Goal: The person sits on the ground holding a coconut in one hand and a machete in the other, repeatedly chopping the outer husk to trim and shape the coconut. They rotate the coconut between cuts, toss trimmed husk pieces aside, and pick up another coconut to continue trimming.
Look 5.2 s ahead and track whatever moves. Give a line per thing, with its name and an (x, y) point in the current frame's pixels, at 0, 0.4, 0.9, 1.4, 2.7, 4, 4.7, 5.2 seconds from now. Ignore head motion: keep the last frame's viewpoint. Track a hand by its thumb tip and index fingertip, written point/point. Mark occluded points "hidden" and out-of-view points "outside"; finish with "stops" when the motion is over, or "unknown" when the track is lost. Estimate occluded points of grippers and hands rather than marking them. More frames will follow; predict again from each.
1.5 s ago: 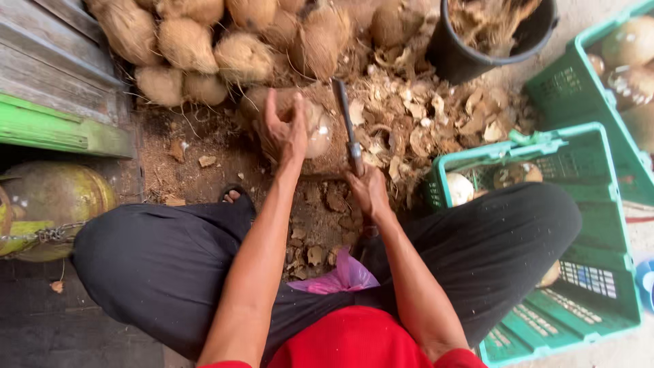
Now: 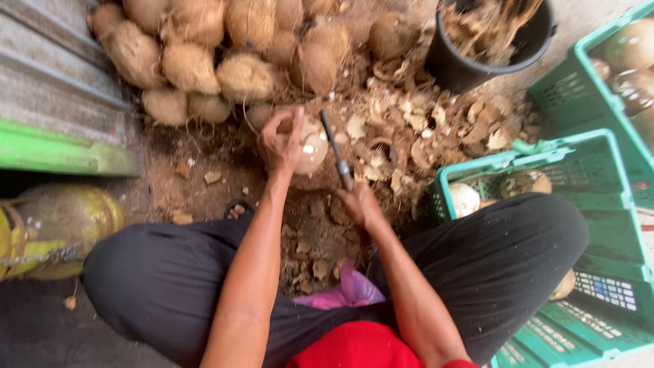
machete with wooden handle: (340, 164) (369, 143) (341, 158) (370, 150) (339, 168) (346, 160) (369, 152) (344, 161)
left hand: (297, 110)/(297, 117) (314, 122)/(289, 111) (299, 132)/(280, 121) (309, 137)/(289, 124) (298, 127)/(287, 118) (306, 121)/(283, 120) (309, 127)/(289, 125) (293, 121)/(281, 118)
right hand: (336, 186)/(347, 201) (352, 167)/(362, 184) (332, 185)/(344, 201) (347, 179)/(357, 200) (333, 196)/(334, 205) (338, 188)/(350, 203) (351, 181)/(357, 192) (346, 189)/(350, 198)

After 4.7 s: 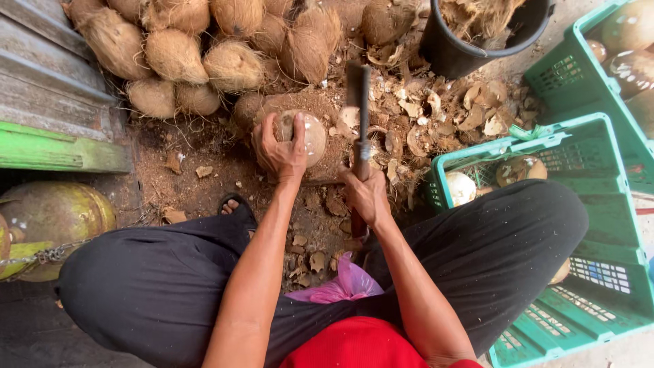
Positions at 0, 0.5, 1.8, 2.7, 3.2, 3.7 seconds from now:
dehusked coconut: (297, 139) (286, 134) (298, 130) (301, 130) (291, 125) (284, 122)
machete with wooden handle: (362, 141) (337, 152) (339, 143) (346, 135) (342, 132) (325, 132)
left hand: (299, 117)/(279, 116) (283, 111)/(271, 109) (289, 99)/(290, 111) (291, 95)/(292, 107) (279, 93)/(268, 93) (278, 86)/(276, 96)
right hand: (344, 171)/(351, 182) (340, 180)/(343, 189) (331, 171)/(346, 190) (337, 161)/(349, 177) (333, 155)/(347, 175) (319, 159)/(335, 178)

